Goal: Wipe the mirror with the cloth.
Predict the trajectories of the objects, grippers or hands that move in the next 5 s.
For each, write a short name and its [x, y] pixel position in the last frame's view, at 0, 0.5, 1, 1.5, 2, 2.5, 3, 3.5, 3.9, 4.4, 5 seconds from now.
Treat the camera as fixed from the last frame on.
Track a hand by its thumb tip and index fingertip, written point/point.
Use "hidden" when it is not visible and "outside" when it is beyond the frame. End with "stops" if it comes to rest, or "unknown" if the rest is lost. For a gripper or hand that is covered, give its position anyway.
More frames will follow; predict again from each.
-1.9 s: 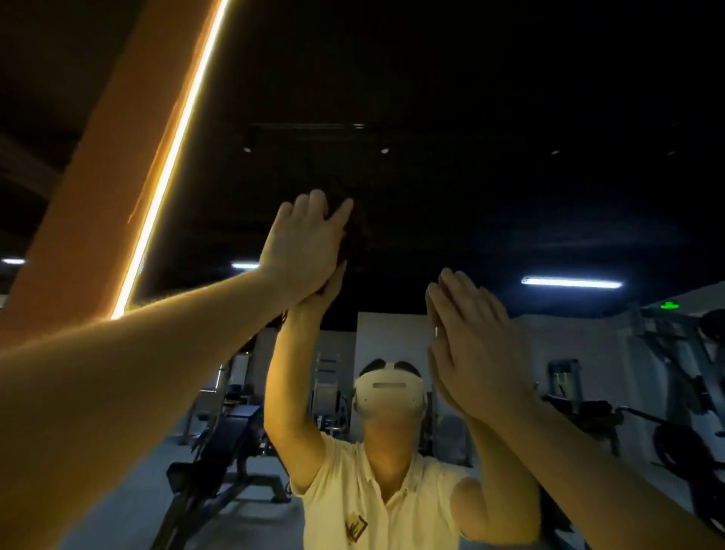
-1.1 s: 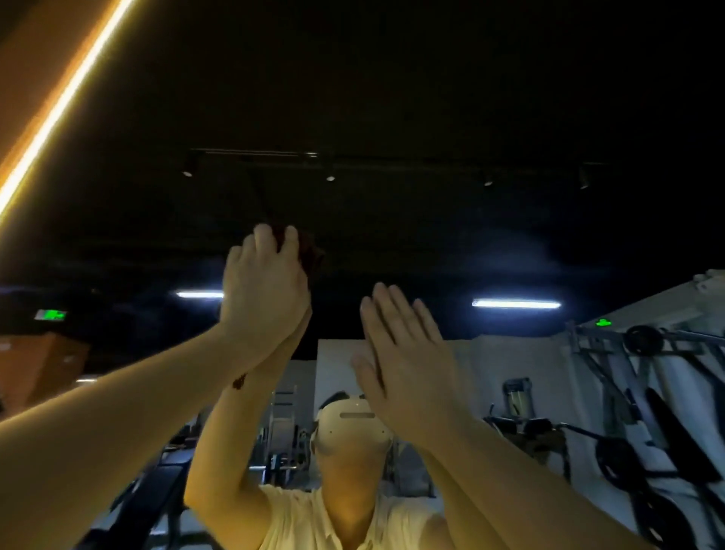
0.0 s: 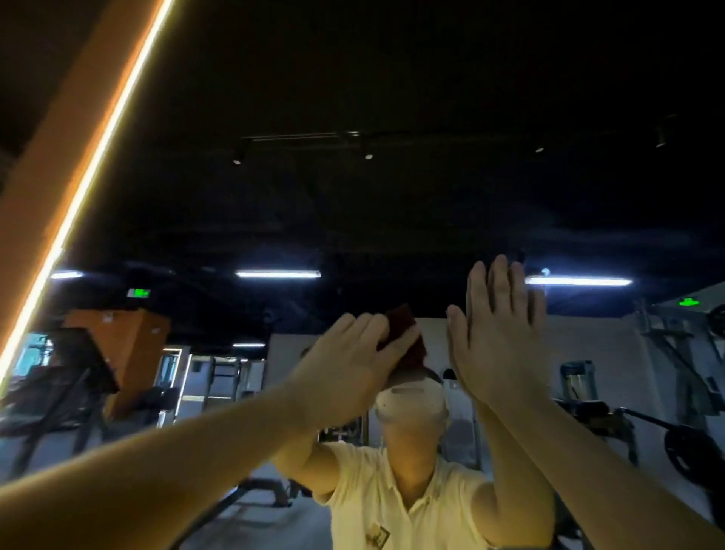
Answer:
dark red cloth: [397, 340] [346, 346] [304, 314] [341, 378] [289, 447] outside outside outside outside outside outside
left hand: [385, 390]/[409, 325] [356, 388]/[349, 322] [318, 337]/[300, 291] [358, 413]/[343, 354] [305, 465]/[289, 407] outside outside outside outside outside outside
right hand: [459, 302]/[486, 265] [457, 312]/[487, 273] [455, 311]/[485, 271] [465, 492]/[484, 431] outside outside outside outside outside outside outside

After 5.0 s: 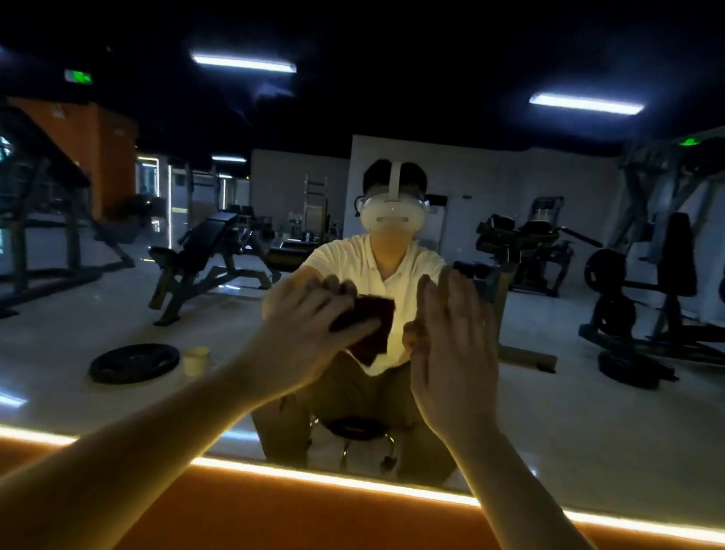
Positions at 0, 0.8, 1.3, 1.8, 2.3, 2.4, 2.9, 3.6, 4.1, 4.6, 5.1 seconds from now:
dark red cloth: [361, 324] [364, 117] [378, 81] outside outside outside outside outside outside outside outside
left hand: [336, 348]/[371, 313] [330, 138]/[377, 88] [382, 103]/[398, 76] outside outside outside outside outside outside outside outside
right hand: [421, 331]/[437, 281] [425, 139]/[442, 94] [479, 2]/outside [479, 4]/outside [484, 7]/outside outside outside outside outside outside outside

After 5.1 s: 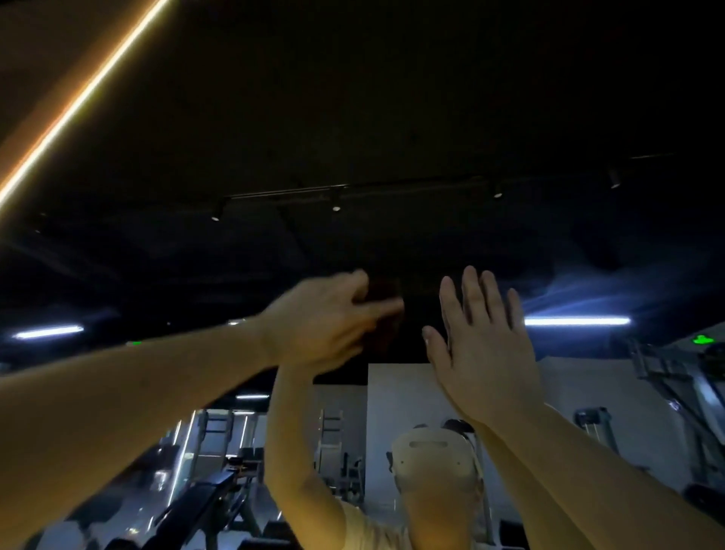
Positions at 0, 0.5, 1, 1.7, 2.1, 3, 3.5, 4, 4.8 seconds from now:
dark red cloth: [375, 313] [395, 387] [379, 351] [336, 476] [253, 337] [388, 509] outside outside outside
left hand: [367, 330]/[394, 291] [398, 415]/[419, 369] [396, 380]/[396, 326] outside/[354, 462] [263, 356]/[250, 313] outside/[388, 475] outside outside outside
right hand: [432, 322]/[451, 281] [440, 322]/[452, 281] [444, 356]/[458, 310] [441, 401]/[454, 354] [437, 451]/[449, 385] outside/[483, 537] outside outside outside

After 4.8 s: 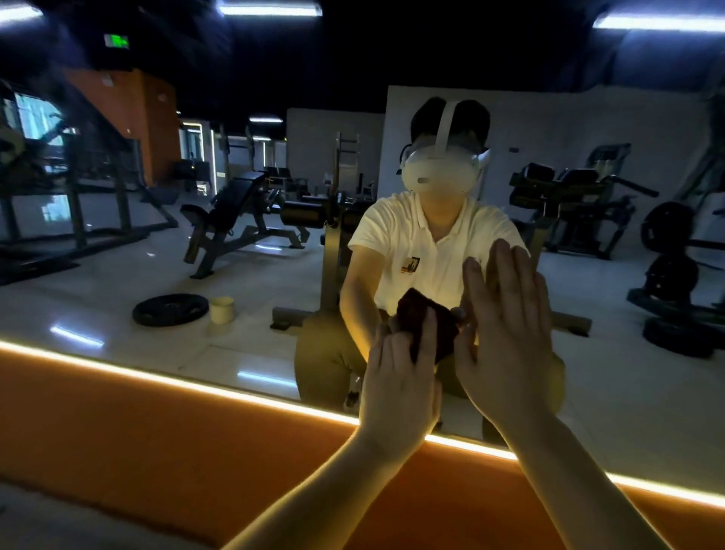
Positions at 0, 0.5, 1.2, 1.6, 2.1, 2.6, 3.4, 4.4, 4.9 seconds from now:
dark red cloth: [423, 324] [310, 365] [514, 405] [541, 320] [585, 227] outside outside outside outside
left hand: [436, 365]/[426, 313] [293, 389]/[314, 353] [494, 455]/[546, 412] [533, 358]/[551, 307] [574, 263]/[588, 205] [603, 21]/outside [607, 47]/outside outside outside
right hand: [468, 319]/[481, 258] [469, 325]/[481, 270] [626, 356]/[647, 297] [657, 326]/outside [650, 294]/outside outside outside outside outside

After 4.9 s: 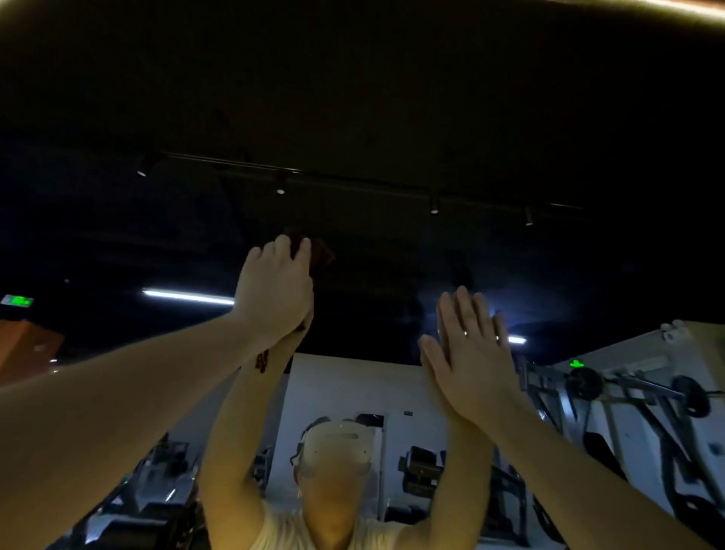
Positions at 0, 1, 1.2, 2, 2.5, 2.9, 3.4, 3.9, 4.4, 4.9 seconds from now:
dark red cloth: [302, 260] [465, 257] [525, 322] [451, 263] [480, 286] [447, 279] [363, 300] [506, 379] [405, 444] [553, 515]
left hand: [307, 268]/[302, 234] [480, 265]/[471, 241] [533, 333]/[543, 304] [457, 272]/[463, 242] [482, 292]/[493, 261] [456, 288]/[440, 267] [375, 315]/[359, 280] [520, 409]/[506, 353] [411, 479]/[403, 413] outside/[544, 487]
right hand: [430, 332]/[449, 293] [543, 327]/[553, 291] [556, 331]/[555, 292] [552, 330]/[554, 294] [555, 333]/[556, 296] [554, 331]/[557, 296] [555, 332]/[557, 301] [619, 453]/[619, 399] [613, 493]/[614, 438] outside/[640, 513]

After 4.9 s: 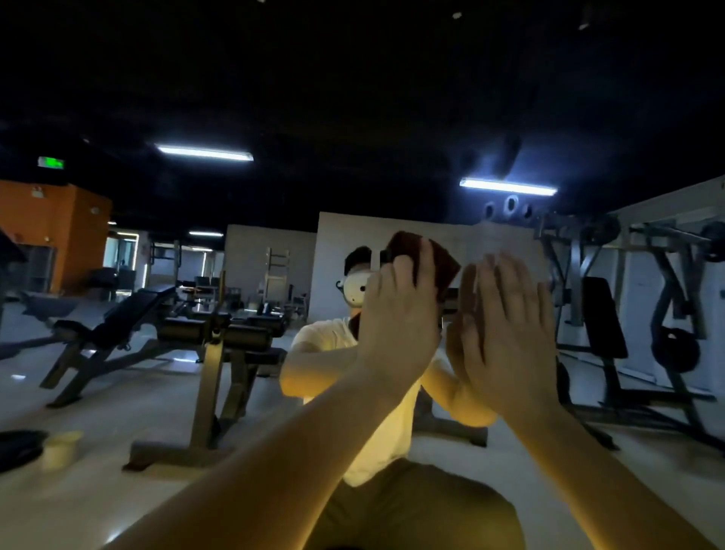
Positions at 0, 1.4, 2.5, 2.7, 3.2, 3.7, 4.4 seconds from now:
dark red cloth: [418, 269] [229, 493] outside outside [377, 534] [511, 499] [493, 396]
left hand: [424, 298]/[414, 247] [247, 498]/[211, 458] outside/[371, 546] outside/[442, 548] outside/[376, 508] [505, 529]/[529, 487] [470, 412]/[504, 362]
right hand: [471, 311]/[491, 263] [460, 461]/[484, 408] [463, 516]/[469, 453] [493, 521]/[492, 456] [526, 507]/[543, 448] [572, 507]/[567, 444] [596, 451]/[600, 396]

